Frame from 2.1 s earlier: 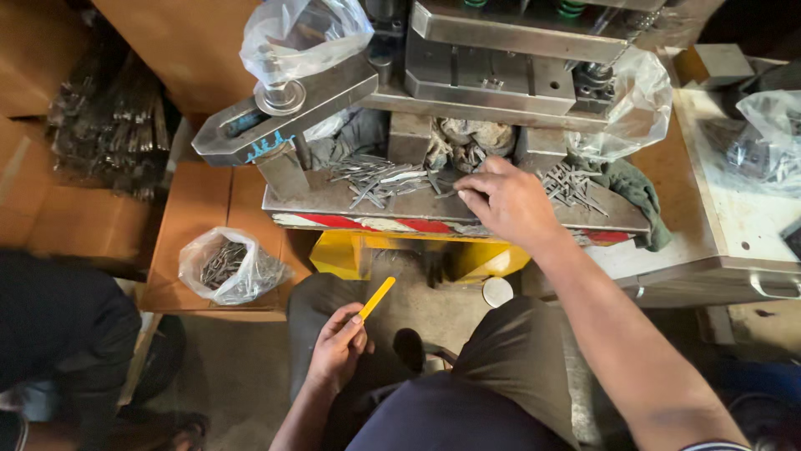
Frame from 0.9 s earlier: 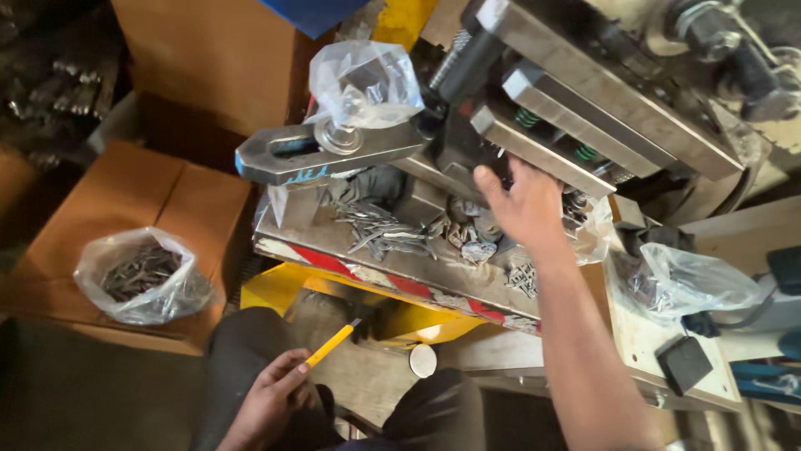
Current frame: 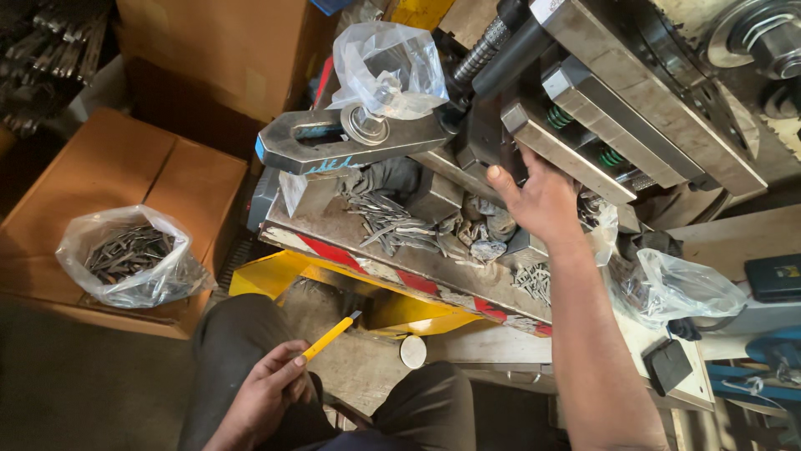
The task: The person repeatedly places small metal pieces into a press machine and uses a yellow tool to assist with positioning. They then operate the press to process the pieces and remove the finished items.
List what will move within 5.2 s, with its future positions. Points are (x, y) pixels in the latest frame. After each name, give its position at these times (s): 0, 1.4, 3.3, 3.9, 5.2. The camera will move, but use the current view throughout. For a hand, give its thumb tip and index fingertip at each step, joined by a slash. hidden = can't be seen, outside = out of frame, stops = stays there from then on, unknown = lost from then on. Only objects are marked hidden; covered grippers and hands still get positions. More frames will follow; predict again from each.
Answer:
yellow flat tool with metal tip: (328, 338) (336, 322) (360, 329) (388, 351) (515, 161)
left hand: (301, 358)/(310, 350) (311, 351)/(318, 328) (335, 360)/(341, 343) (346, 374)/(351, 362) (495, 163)/(494, 157)
right hand: (488, 173)/(519, 133) (504, 259)/(524, 238) unknown

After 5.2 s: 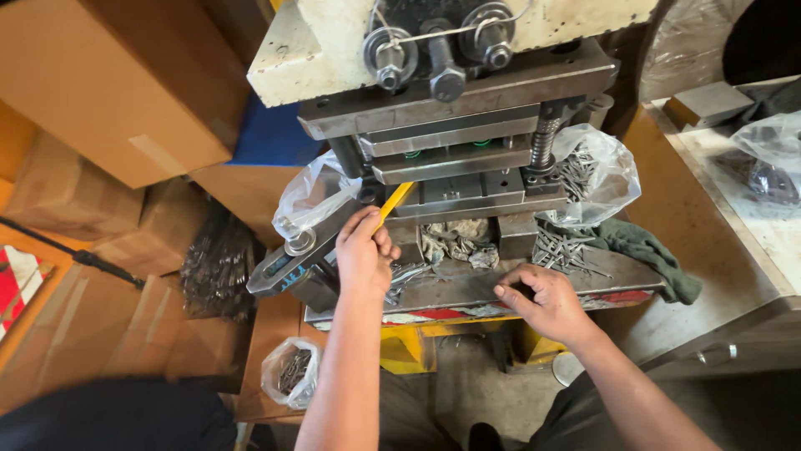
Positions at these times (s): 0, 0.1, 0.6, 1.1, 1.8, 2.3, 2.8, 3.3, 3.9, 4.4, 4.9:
yellow flat tool with metal tip: (394, 200) (395, 201) (400, 199) (405, 193) (406, 198) (378, 234) (420, 388) stops
left hand: (376, 215)/(377, 210) (375, 217)/(376, 212) (384, 211)/(387, 207) (391, 204)/(392, 203) (387, 212)/(385, 210) (357, 267)/(359, 264) (400, 407)/(401, 405) stops
right hand: (499, 292)/(505, 289) (499, 292)/(506, 288) (497, 293)/(506, 290) (495, 292)/(505, 289) (498, 290)/(505, 287) (496, 289)/(500, 284) (376, 227)/(386, 166) (324, 220)/(321, 215) (346, 253)/(343, 221) (384, 222)/(396, 177) (396, 206)/(400, 203)

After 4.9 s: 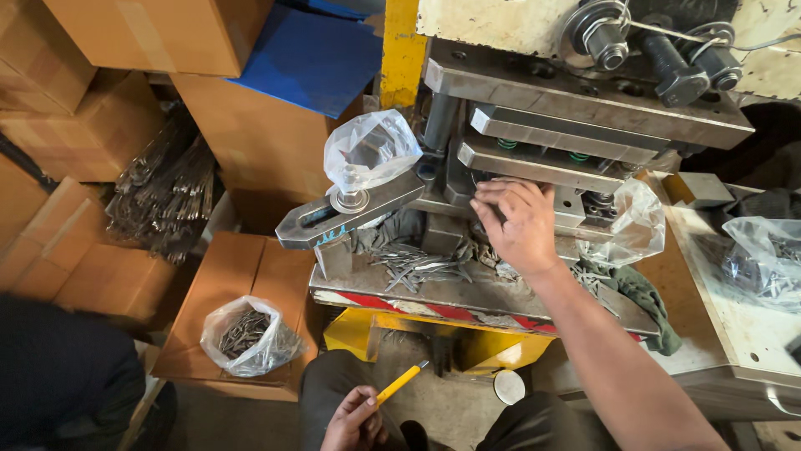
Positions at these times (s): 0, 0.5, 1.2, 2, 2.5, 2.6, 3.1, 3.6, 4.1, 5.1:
yellow flat tool with metal tip: (397, 385) (398, 384) (399, 383) (398, 390) (402, 392) (405, 395) (405, 400) (400, 392) (393, 392) (386, 390)
small thin metal strip: hidden (471, 181) hidden hidden (500, 268) (496, 291) (508, 294) (520, 297) hidden hidden
left hand: (372, 401)/(372, 398) (374, 401)/(374, 398) (374, 403)/(374, 400) (373, 401)/(376, 399) (378, 410)/(382, 404) (380, 412)/(384, 405) (379, 418)/(383, 411) (374, 410)/(378, 403) (369, 413)/(373, 409) (364, 410)/(367, 406)
right hand: (474, 204)/(482, 203) (475, 203)/(479, 199) (461, 219)/(465, 169) (464, 202)/(486, 158) (499, 274)/(498, 263) (505, 295)/(505, 282) (487, 330)/(501, 312) (536, 307)/(532, 300) (460, 211)/(481, 168) (458, 199)/(482, 155)

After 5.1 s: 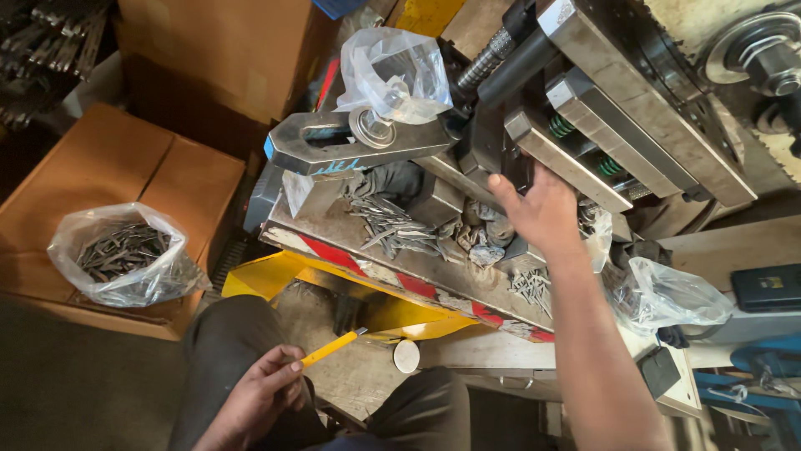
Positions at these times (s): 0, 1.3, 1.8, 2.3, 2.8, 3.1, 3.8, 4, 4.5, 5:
yellow flat tool with metal tip: (328, 350) (328, 342) (557, 206) (560, 215) (533, 189) (537, 194) (392, 349) (320, 370) (320, 358) (316, 356)
left hand: (299, 365)/(302, 362) (304, 355)/(312, 343) (540, 207)/(541, 202) (538, 216)/(540, 211) (524, 186)/(521, 183) (530, 191)/(527, 187) (360, 351)/(364, 341) (305, 361)/(310, 351) (299, 359)/(304, 349) (290, 361)/(297, 351)
right hand: (492, 182)/(526, 145) (491, 292)/(508, 270) (511, 303)/(507, 296) (513, 305)/(511, 298) (515, 307)/(514, 301) (517, 308)/(515, 299) (563, 303)/(599, 275) (554, 257)/(602, 220) (542, 234)/(584, 209) (549, 238)/(591, 217)

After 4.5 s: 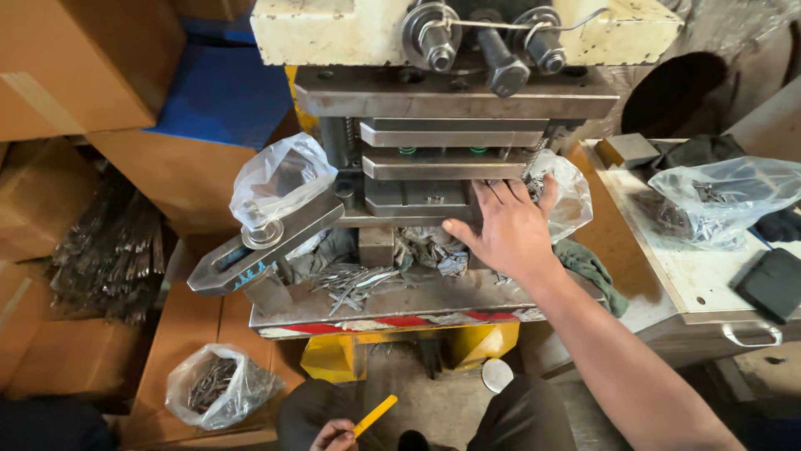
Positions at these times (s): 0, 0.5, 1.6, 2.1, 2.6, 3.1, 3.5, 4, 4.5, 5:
right hand: (444, 227)/(476, 180) (458, 224)/(486, 183) (469, 239)/(478, 197) (470, 216)/(465, 197) (467, 215)/(461, 194) (481, 206)/(483, 199) (459, 225)/(478, 182) (436, 198)/(460, 154) (426, 187)/(462, 154) (420, 182)/(446, 143)

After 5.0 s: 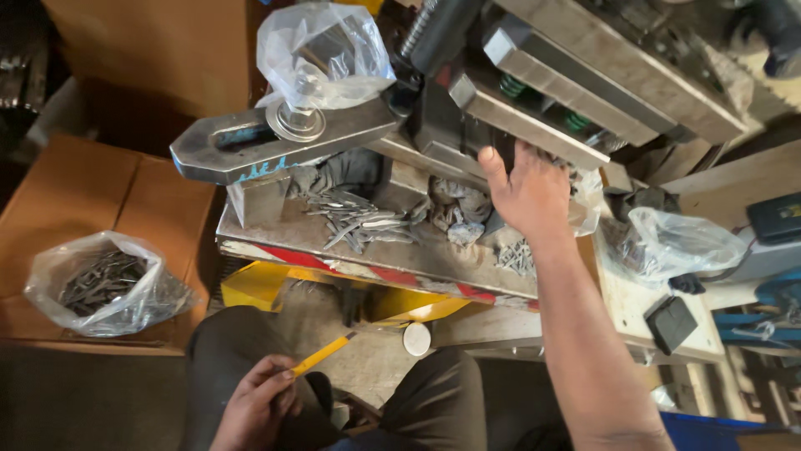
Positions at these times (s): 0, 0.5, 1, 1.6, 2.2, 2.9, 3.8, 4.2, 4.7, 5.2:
right hand: (484, 151)/(522, 120) (479, 170)/(530, 146) (483, 174)/(537, 133) (490, 173)/(536, 135) (492, 173)/(536, 136) (499, 207)/(543, 166) (495, 305)/(515, 286) (472, 318)/(491, 293) (523, 304)/(525, 293) (578, 307)/(583, 300)

